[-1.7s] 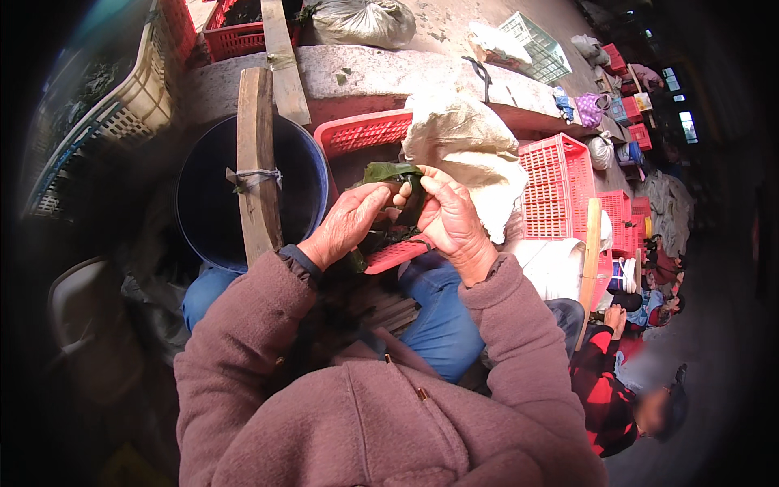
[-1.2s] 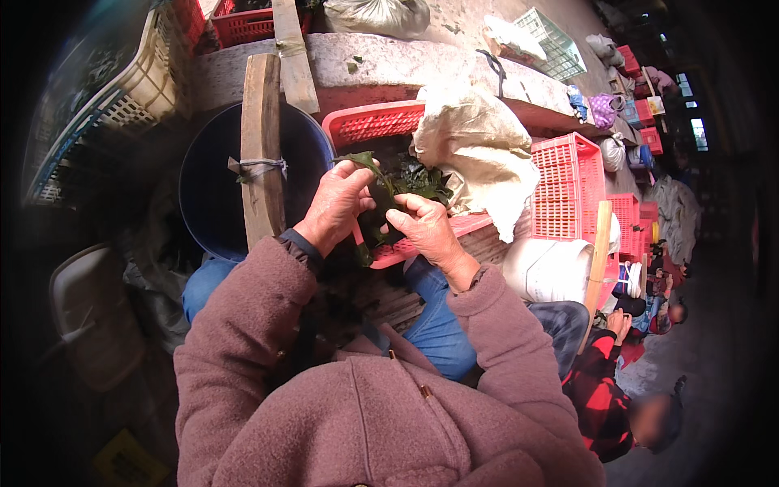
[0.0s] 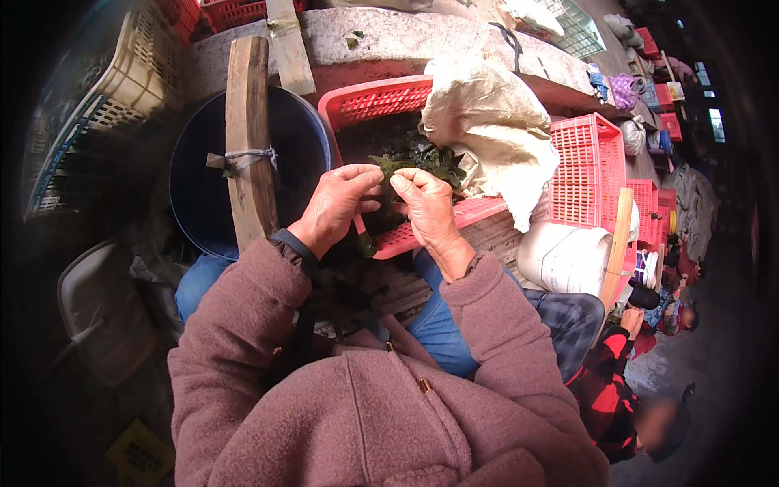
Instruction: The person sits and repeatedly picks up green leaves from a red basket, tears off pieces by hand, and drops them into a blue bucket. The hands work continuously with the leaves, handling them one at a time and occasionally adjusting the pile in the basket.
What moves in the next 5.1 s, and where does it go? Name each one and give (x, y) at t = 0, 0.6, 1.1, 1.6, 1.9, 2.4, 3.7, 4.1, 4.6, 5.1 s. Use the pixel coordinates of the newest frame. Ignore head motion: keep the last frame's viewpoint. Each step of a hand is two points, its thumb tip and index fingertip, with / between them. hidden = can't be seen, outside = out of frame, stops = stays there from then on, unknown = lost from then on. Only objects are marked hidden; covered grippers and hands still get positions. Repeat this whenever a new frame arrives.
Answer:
long green seaweed strip: (387, 183) (390, 167) (409, 175) (414, 179) (451, 203) (453, 281) (398, 292) (412, 250) (416, 278) (421, 291)
left hand: (379, 172)/(383, 174) (338, 146)/(359, 145) (285, 121)/(308, 116) (143, 106)/(167, 80) (60, 101)/(84, 65) unknown
right hand: (396, 179)/(391, 178) (441, 156)/(428, 154) (515, 155)/(504, 147) (617, 180)/(610, 166) (666, 199)/(662, 183) (727, 224)/(727, 204) (410, 224)/(421, 211) (437, 252)/(417, 238) (434, 290)/(412, 279) (480, 273)/(477, 256)

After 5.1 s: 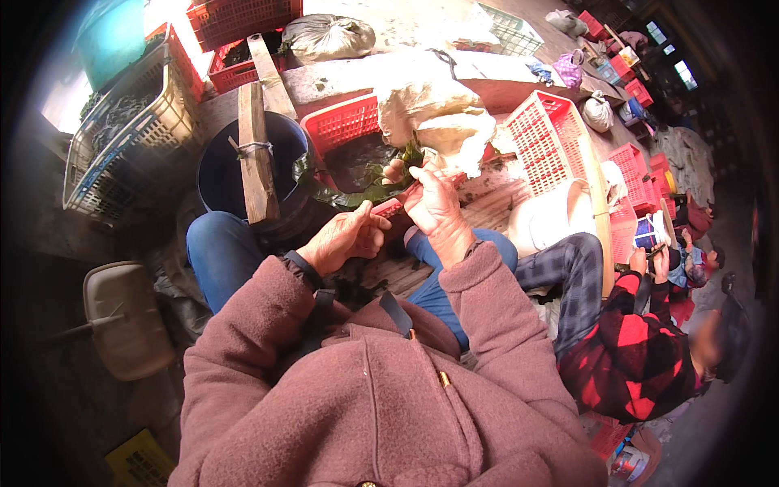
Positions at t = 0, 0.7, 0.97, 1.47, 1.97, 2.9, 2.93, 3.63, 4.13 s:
long green seaweed strip: (371, 195) (338, 200) (321, 207) (308, 206) (308, 191) (281, 170) (277, 170) (249, 155) (259, 146)
left hand: (365, 198)/(384, 220) (349, 220)/(347, 228) (316, 215)/(314, 217) (304, 207)/(306, 201) (292, 189)/(294, 176) (266, 179)/(268, 181) (260, 178)/(263, 181) (233, 159)/(242, 162) (237, 167)/(242, 167)
right hand: (411, 170)/(403, 158) (351, 201)/(342, 190) (326, 203)/(332, 211) (313, 201)/(310, 201) (322, 183)/(318, 189) (291, 168)/(291, 170) (287, 169)/(287, 170) (253, 149)/(254, 153) (263, 145)/(264, 149)

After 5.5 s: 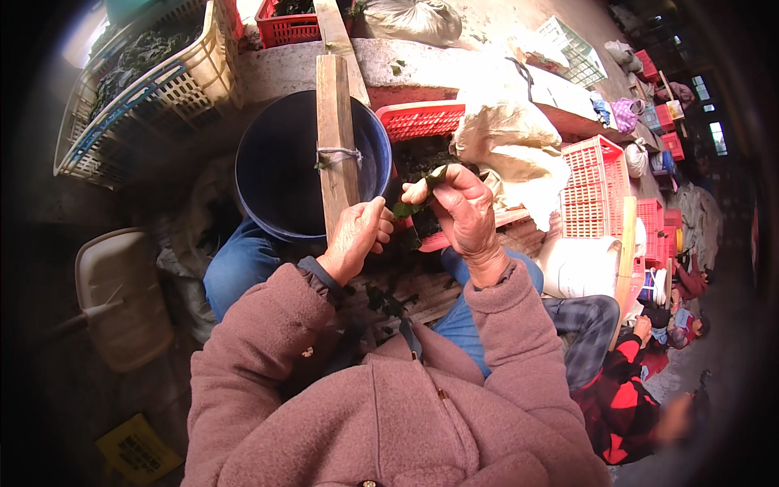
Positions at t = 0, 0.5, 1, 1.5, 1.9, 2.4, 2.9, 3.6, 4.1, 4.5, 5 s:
long green seaweed strip: (411, 198) (397, 234) (405, 217) (399, 225) (405, 211) (386, 224) (330, 164) (401, 146) (378, 162) (430, 163) (473, 174)
left hand: (383, 197)/(391, 220) (386, 197)/(397, 203) (402, 232)/(402, 235) (395, 227)/(394, 214) (381, 201)/(383, 191) (401, 237)/(398, 214) (312, 169)/(311, 168) (327, 166)/(330, 148) (384, 169)/(383, 162) (397, 179)/(408, 175) (424, 202)/(424, 197)
right hand: (437, 184)/(425, 182) (424, 242)/(417, 239) (414, 209)/(412, 214) (409, 218)/(405, 221) (432, 190)/(413, 215) (395, 225)/(392, 226) (341, 166)/(342, 167) (408, 141)/(400, 130) (381, 185)/(384, 162) (465, 150)/(435, 140) (510, 157)/(487, 139)

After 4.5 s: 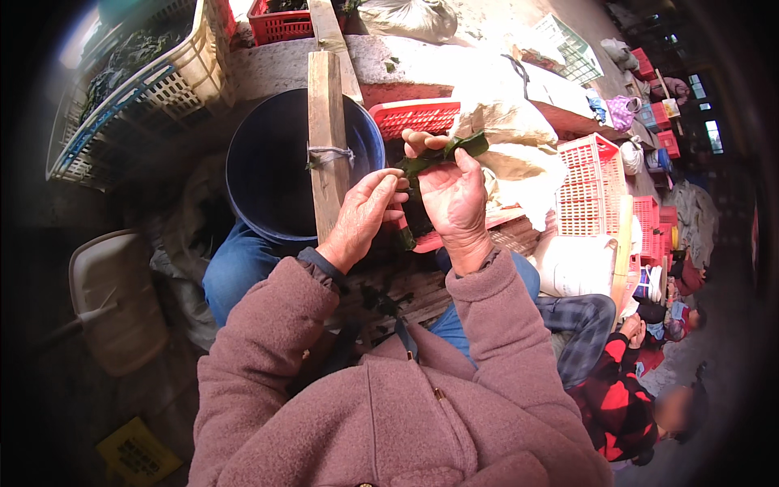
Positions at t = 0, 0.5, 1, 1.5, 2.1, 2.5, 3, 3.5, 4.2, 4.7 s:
long green seaweed strip: (424, 163) (468, 174) (426, 203) (416, 211) (404, 212) (416, 210) (415, 204) (385, 211) (332, 149) (421, 147)
left hand: (390, 180)/(402, 175) (418, 204)/(418, 198) (391, 177)/(403, 182) (409, 219)/(409, 216) (390, 213)/(391, 204) (390, 217)/(413, 192) (387, 209)/(390, 176) (372, 222)/(369, 209) (272, 156)/(283, 161) (374, 191)/(383, 188)
right hand: (460, 150)/(429, 140) (506, 158)/(483, 139) (459, 187)/(441, 185) (420, 189)/(414, 201) (406, 211)/(403, 211) (435, 181)/(414, 204) (440, 183)/(428, 206) (383, 203)/(395, 211) (337, 150)/(338, 159) (442, 125)/(424, 122)

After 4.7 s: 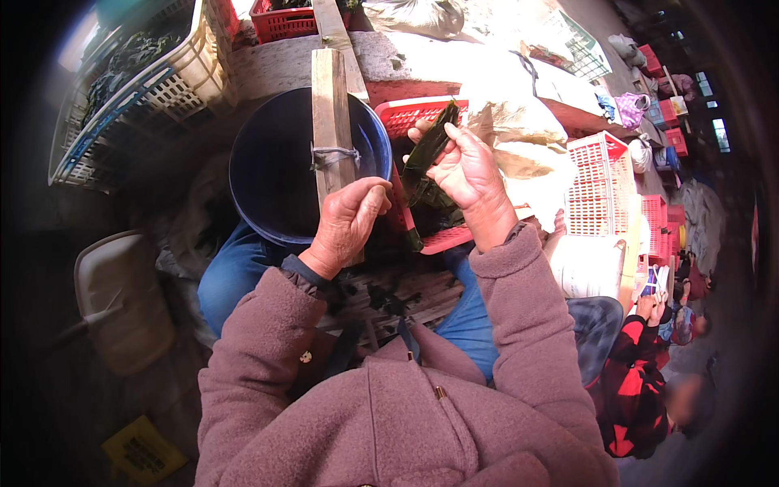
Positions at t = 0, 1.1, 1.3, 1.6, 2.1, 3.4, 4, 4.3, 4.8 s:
long green seaweed strip: (428, 149) (410, 220) (404, 209) (419, 215) (421, 210) (380, 209) (330, 156) (329, 156) (413, 144)
left hand: (379, 194)/(389, 190) (407, 221)/(409, 210) (399, 213)/(398, 203) (401, 215)/(405, 197) (396, 212)/(413, 193) (361, 221)/(362, 209) (302, 160)/(310, 161) (293, 160)/(300, 162) (286, 168)/(286, 147)
right hand: (450, 125)/(431, 122) (412, 203)/(408, 218) (409, 213)/(410, 219) (427, 203)/(423, 203) (439, 183)/(424, 204) (391, 210)/(390, 210) (336, 153)/(333, 157) (340, 150)/(337, 154) (430, 128)/(413, 122)

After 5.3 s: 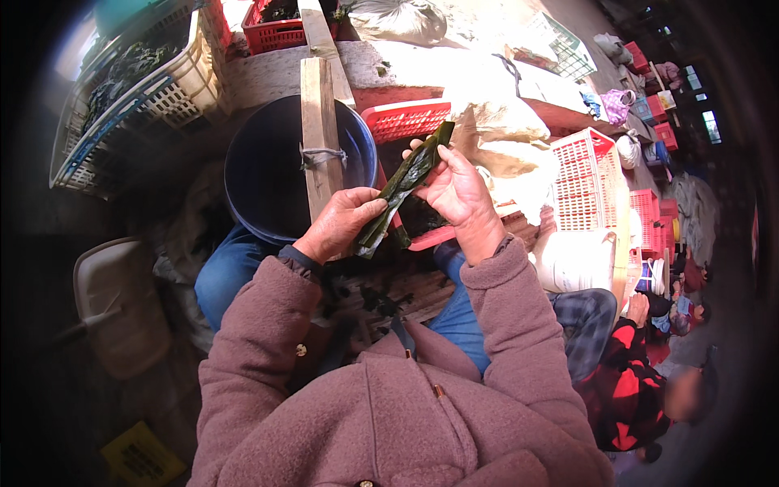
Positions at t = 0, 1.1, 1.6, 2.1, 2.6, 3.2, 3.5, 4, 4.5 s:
long green seaweed strip: (405, 183) (394, 188) (466, 193) (474, 187) (393, 198) (407, 219) (404, 216) (414, 219) (409, 231)
left hand: (384, 206)/(393, 206) (367, 183)/(373, 193) (402, 190)/(408, 181) (422, 221)/(425, 245) (385, 186)/(402, 188) (403, 198)/(409, 204) (397, 207)/(400, 206) (399, 231)/(403, 221) (395, 231)/(395, 225)
right hand: (443, 146)/(423, 137) (402, 188)/(392, 176) (483, 174)/(473, 173) (475, 193)/(461, 192) (410, 269)/(404, 254) (420, 225)/(408, 225) (434, 214)/(428, 211) (420, 215)/(422, 222) (404, 237)/(406, 238)

